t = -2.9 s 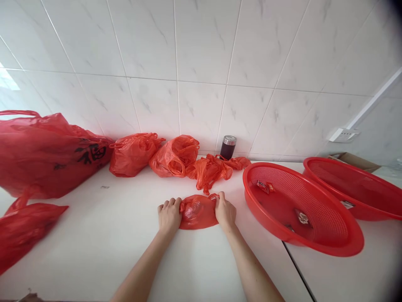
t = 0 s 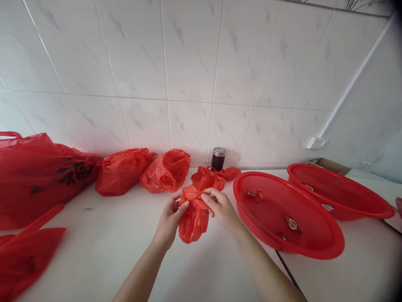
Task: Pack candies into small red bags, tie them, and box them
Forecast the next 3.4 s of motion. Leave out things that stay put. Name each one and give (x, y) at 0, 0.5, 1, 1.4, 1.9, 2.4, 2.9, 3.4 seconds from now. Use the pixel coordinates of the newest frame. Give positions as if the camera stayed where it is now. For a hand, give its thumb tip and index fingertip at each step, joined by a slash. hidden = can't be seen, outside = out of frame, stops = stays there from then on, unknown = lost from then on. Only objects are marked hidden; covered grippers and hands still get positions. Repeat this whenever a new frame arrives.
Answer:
small red plastic bag: (193, 215) (196, 226) (200, 219) (196, 236) (187, 245) (189, 258) (188, 250) (200, 248)
left hand: (187, 201)/(187, 193) (165, 216)/(164, 212) (161, 240)/(174, 224) (188, 254)/(188, 244) (164, 227)/(167, 234) (184, 229)/(185, 238) (160, 239)/(162, 226) (161, 243)/(168, 237)
right hand: (203, 194)/(202, 199) (243, 176)/(246, 176) (236, 192)/(230, 185) (213, 233)/(211, 228) (225, 243)/(214, 240) (206, 238)/(201, 237) (233, 247)/(223, 236) (250, 275)/(231, 249)

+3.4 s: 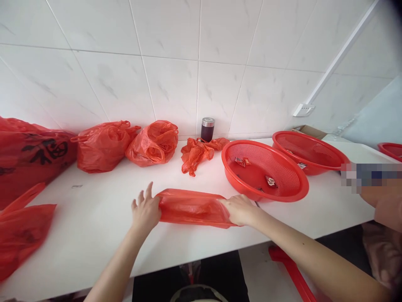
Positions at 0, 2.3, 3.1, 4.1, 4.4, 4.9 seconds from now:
small red plastic bag: (192, 208) (206, 201) (209, 210) (209, 209) (211, 209) (210, 204)
bunch of red wrapped candies: (242, 161) (242, 162) (202, 205) stops
red and white candy packets: (271, 181) (271, 181) (271, 181) (255, 171) (212, 196) (218, 200)
left hand: (155, 207)/(162, 203) (182, 189)/(183, 180) (185, 205)/(191, 181) (184, 203)/(184, 184) (187, 202)/(189, 180) unknown
right hand: (233, 220)/(218, 205) (243, 168)/(239, 162) (209, 193)/(205, 182) (252, 178)/(250, 175) (207, 194)/(202, 181) (245, 212)/(241, 203)

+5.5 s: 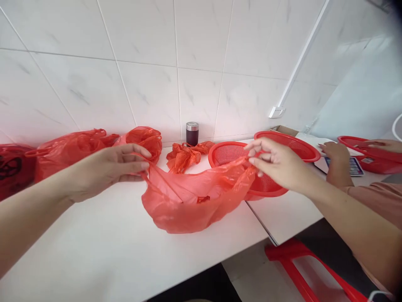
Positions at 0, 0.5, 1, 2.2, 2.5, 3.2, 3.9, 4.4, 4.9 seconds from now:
small red plastic bag: (195, 200) (167, 188) (153, 180) (137, 195) (150, 189) (158, 199) (161, 194) (165, 191) (169, 195)
left hand: (150, 165)/(151, 161) (117, 158)/(119, 136) (106, 118)/(110, 133) (148, 144)/(146, 163) (151, 171)/(153, 172) unknown
right hand: (249, 160)/(246, 152) (220, 124)/(223, 121) (202, 118)/(200, 112) (146, 150)/(151, 151) (156, 145)/(148, 146) (183, 162)/(185, 171) (173, 180)/(173, 180) (182, 179)/(183, 179) (173, 189)/(176, 186)

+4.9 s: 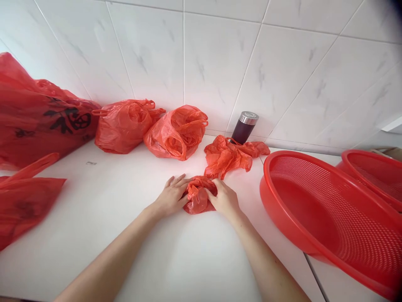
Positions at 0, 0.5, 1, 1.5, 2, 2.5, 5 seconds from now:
small red plastic bag: (200, 195) (201, 195) (200, 190) (198, 193) (195, 201) (195, 201) (10, 224)
left hand: (191, 194)/(197, 184) (189, 190)/(200, 177) (176, 184)/(186, 186) (187, 185)/(188, 172) (198, 192)/(192, 200) (198, 193)/(191, 203) (8, 210)/outside
right hand: (206, 189)/(210, 186) (217, 182)/(216, 181) (233, 172)/(235, 178) (224, 179)/(225, 180) (213, 187)/(212, 189) (213, 189)/(211, 190) (224, 182)/(226, 182)

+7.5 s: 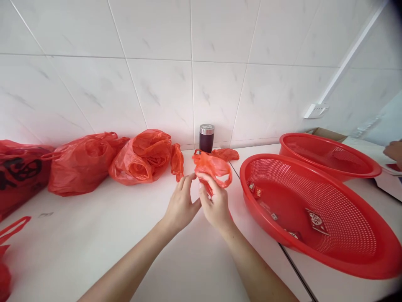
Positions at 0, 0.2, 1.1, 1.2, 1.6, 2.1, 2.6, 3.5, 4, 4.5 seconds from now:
small red plastic bag: (212, 170) (199, 180) (178, 232) (184, 234) (188, 229) (219, 282) (194, 297) (202, 264) (198, 257) (198, 255)
red plastic colander basket: (317, 214) (317, 214) (317, 214) (317, 214) (317, 214) (302, 206) (274, 205) stops
bunch of red wrapped candies: (256, 192) (256, 192) (256, 192) (256, 192) (256, 192) (256, 192) (234, 192) (211, 219) (186, 250) (186, 250)
left hand: (200, 192)/(199, 177) (190, 190)/(193, 186) (141, 228)/(143, 219) (151, 230)/(154, 222) (155, 220)/(163, 208) (173, 275)/(185, 239) (167, 262)/(183, 233) (172, 240)/(181, 208) (167, 247)/(179, 209) (172, 233)/(178, 207)
right hand: (203, 186)/(199, 174) (188, 196)/(183, 184) (214, 229)/(194, 207) (211, 228)/(192, 208) (228, 255)/(202, 240) (267, 229)/(267, 221) (237, 206)/(231, 178) (202, 221)/(201, 208) (215, 217)/(209, 206) unknown

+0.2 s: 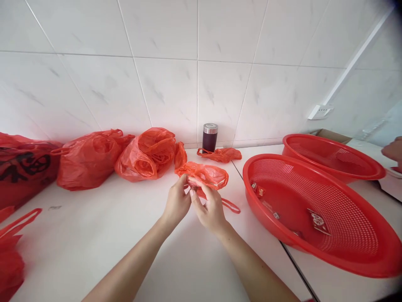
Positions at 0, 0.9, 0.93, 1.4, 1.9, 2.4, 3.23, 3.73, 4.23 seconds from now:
small red plastic bag: (204, 177) (182, 227) (188, 228) (191, 223) (223, 273) (199, 285) (207, 256) (203, 249) (202, 247)
red plastic colander basket: (319, 213) (319, 213) (319, 213) (319, 213) (305, 204) (277, 203) stops
bunch of red wrapped candies: (259, 191) (259, 191) (259, 191) (259, 191) (259, 191) (236, 190) (215, 215) (190, 244) (190, 244)
left hand: (195, 187)/(197, 182) (149, 220)/(150, 212) (157, 222)/(161, 215) (160, 214)/(167, 203) (178, 265)/(190, 232) (172, 253)/(187, 228) (178, 232)/(186, 203) (172, 239)/(183, 204) (177, 227)/(182, 202)
right hand: (193, 192)/(188, 180) (217, 224)/(197, 203) (214, 223)/(195, 205) (230, 250)/(205, 235) (270, 226)/(269, 218) (239, 204)/(234, 177) (208, 215)/(206, 203) (220, 212)/(213, 202) unknown

